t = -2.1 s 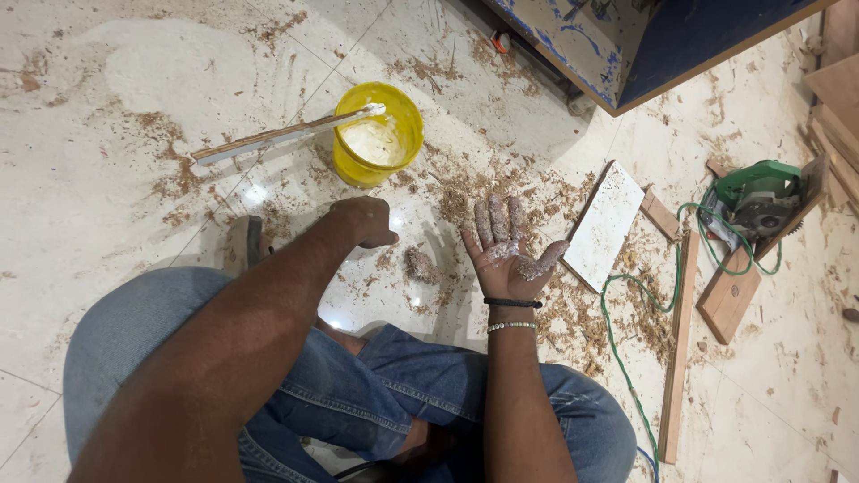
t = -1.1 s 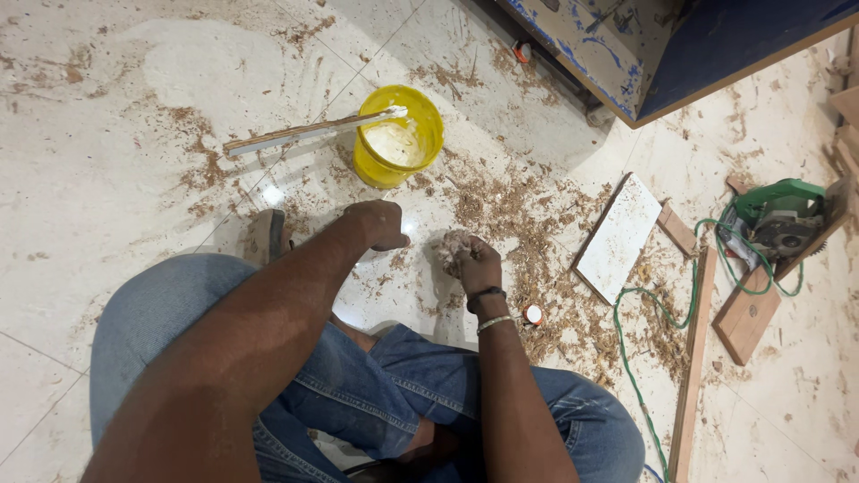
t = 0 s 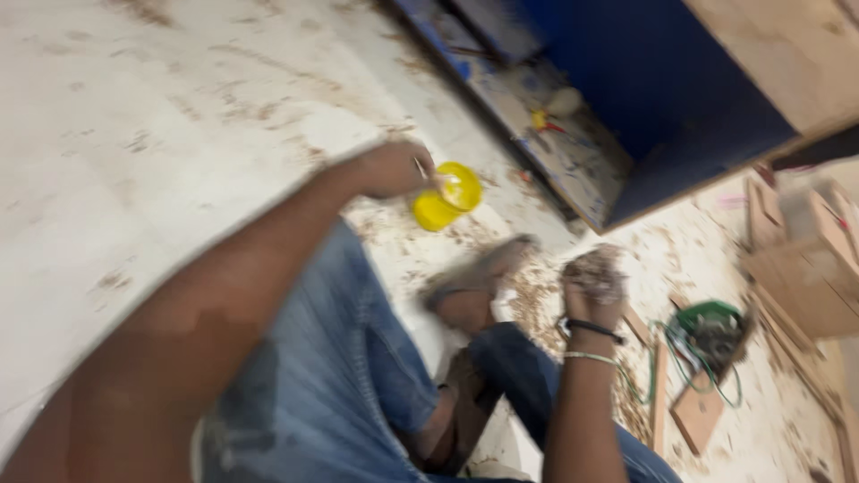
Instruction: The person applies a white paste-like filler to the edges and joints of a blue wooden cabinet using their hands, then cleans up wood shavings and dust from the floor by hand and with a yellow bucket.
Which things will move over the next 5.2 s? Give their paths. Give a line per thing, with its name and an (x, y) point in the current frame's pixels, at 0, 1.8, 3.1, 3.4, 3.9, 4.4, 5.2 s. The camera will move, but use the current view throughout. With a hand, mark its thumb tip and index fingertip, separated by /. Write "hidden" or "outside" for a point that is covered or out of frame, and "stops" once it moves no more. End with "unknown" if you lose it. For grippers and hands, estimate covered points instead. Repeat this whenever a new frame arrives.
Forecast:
clump of sawdust and glue filler: (591, 274) (601, 144) (810, 208) (808, 214) (825, 135) (834, 195) (734, 273)
left hand: (429, 185)/(419, 174) (333, 162)/(289, 168) (731, 178)/(706, 185) (748, 174)/(724, 176) (676, 197)/(658, 193) (680, 187)/(657, 173) (664, 218)/(642, 229)
right hand: (614, 259)/(606, 258) (600, 163)/(589, 152) (800, 209)/(794, 204) (797, 215)/(789, 210) (817, 138)/(813, 134) (824, 195)/(820, 191) (723, 273)/(716, 269)

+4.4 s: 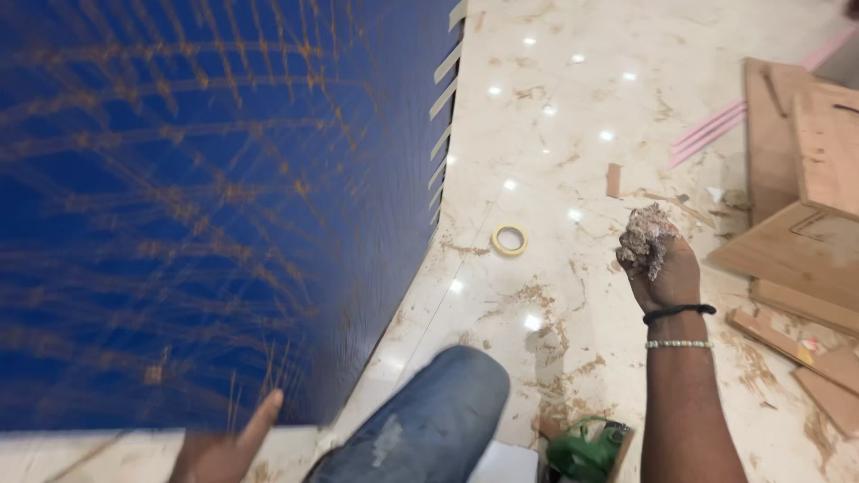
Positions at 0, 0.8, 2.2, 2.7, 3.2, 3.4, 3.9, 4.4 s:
clump of sawdust and glue filler: (646, 239) (596, 378) (761, 468) (643, 298) outside outside outside outside
left hand: (281, 397)/(255, 378) (425, 343)/(410, 365) (561, 325)/(564, 301) unknown
right hand: (653, 223)/(642, 217) (596, 367)/(589, 357) (751, 456)/(754, 448) (646, 293)/(644, 270) outside outside outside outside

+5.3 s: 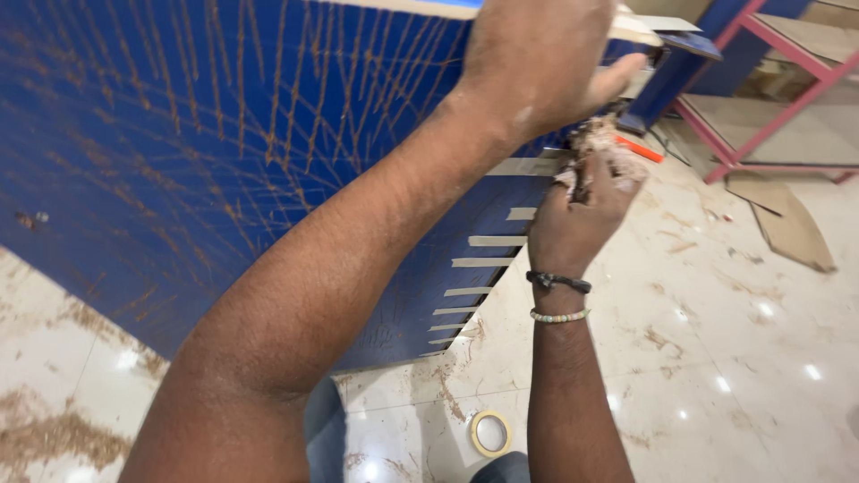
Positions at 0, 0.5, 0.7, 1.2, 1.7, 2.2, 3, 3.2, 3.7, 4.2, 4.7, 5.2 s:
clump of sawdust and glue filler: (600, 154) (666, 157) (702, 118) (691, 103) (660, 104) (650, 168) (620, 160) (617, 148) (615, 146) (614, 134) (607, 142) (626, 124)
left hand: (642, 60)/(590, 23) (638, 62)/(598, 40) (641, 70)/(597, 44) (638, 74)/(583, 46) (656, 51)/(577, 38) (632, 36)/(558, 33) (640, 136)/outside (620, 145)/outside (605, 118)/outside (614, 117)/outside (622, 102)/outside (655, 79)/(585, 2)
right hand: (573, 171)/(578, 149) (666, 147)/(688, 118) (702, 110)/(720, 81) (677, 97)/(692, 77) (622, 114)/(639, 92) (642, 156)/(654, 136) (609, 162)/(611, 142) (603, 146)/(607, 139) (608, 152)/(613, 140) (601, 136)/(608, 140) (591, 156)/(599, 153) (591, 139)/(640, 113)

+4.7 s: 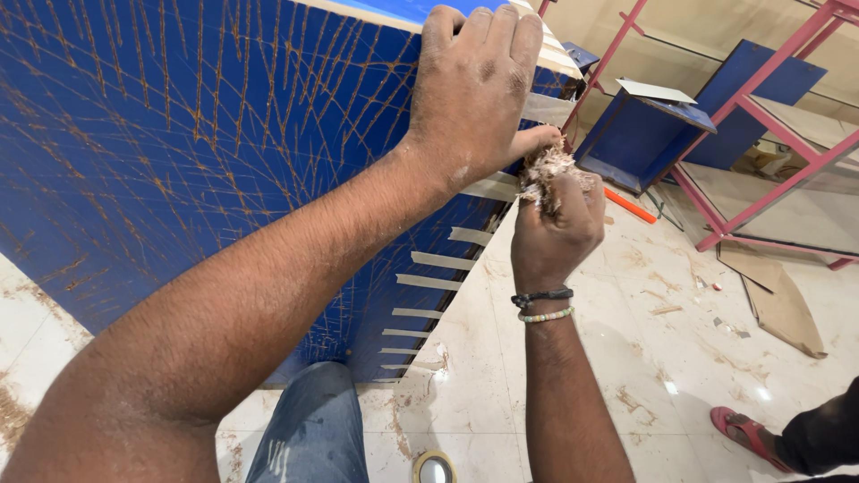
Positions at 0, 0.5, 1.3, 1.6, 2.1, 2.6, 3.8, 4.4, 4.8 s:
clump of sawdust and glue filler: (549, 174) (564, 158) (580, 143) (565, 183) (608, 327) (693, 419) outside outside outside
left hand: (558, 136)/(522, 22) (580, 114)/(519, 36) (588, 122)/(518, 40) (583, 123)/(516, 30) (559, 126)/(518, 57) (530, 156)/(496, 83) outside outside outside
right hand: (534, 187)/(541, 184) (532, 169)/(577, 149) (566, 135)/(571, 144) (548, 180)/(554, 180) (620, 313)/(618, 309) (680, 408)/(684, 384) outside outside outside

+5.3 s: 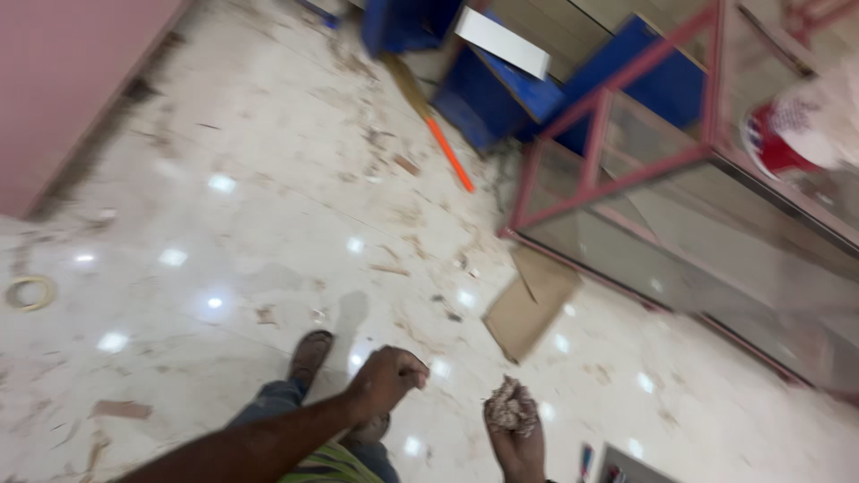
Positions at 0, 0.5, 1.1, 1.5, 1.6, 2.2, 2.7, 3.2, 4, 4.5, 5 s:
clump of sawdust and glue filler: (510, 407) (453, 335) (320, 255) (212, 232) (200, 223) outside outside outside outside outside outside
left hand: (422, 380)/(420, 380) (368, 376)/(376, 411) (194, 342)/(214, 335) (100, 348)/(119, 352) (79, 335)/(97, 353) outside outside outside outside outside outside
right hand: (519, 395)/(512, 383) (459, 315)/(445, 310) (316, 235)/(300, 237) (192, 214)/(182, 226) (171, 203)/(162, 218) outside outside outside outside outside outside

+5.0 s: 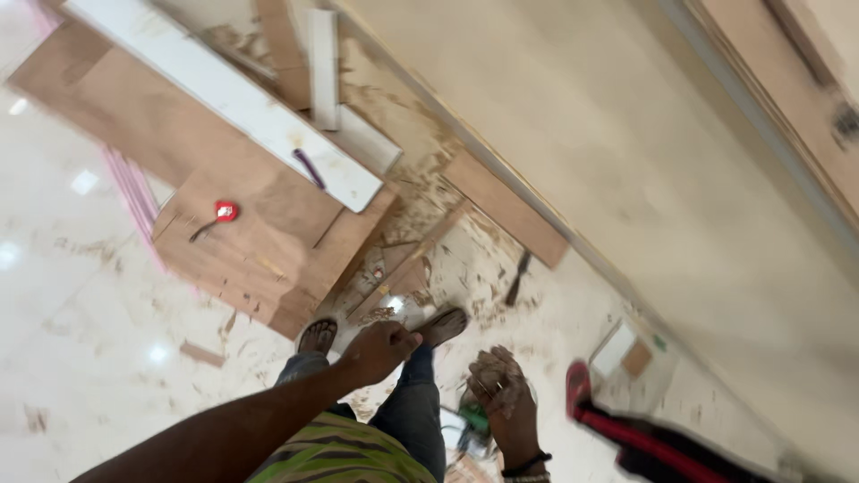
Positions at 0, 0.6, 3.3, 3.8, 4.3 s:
clump of sawdust and glue filler: (495, 377) (561, 269) (369, 157) (420, 138) (394, 144)
left hand: (419, 339)/(405, 345) (399, 374)/(390, 376) (287, 283)/(272, 303) (389, 203)/(365, 209) (379, 168)/(355, 183)
right hand: (513, 370)/(493, 349) (564, 257)/(543, 256) (368, 160)/(355, 152) (419, 144)/(417, 138) (390, 145)/(391, 146)

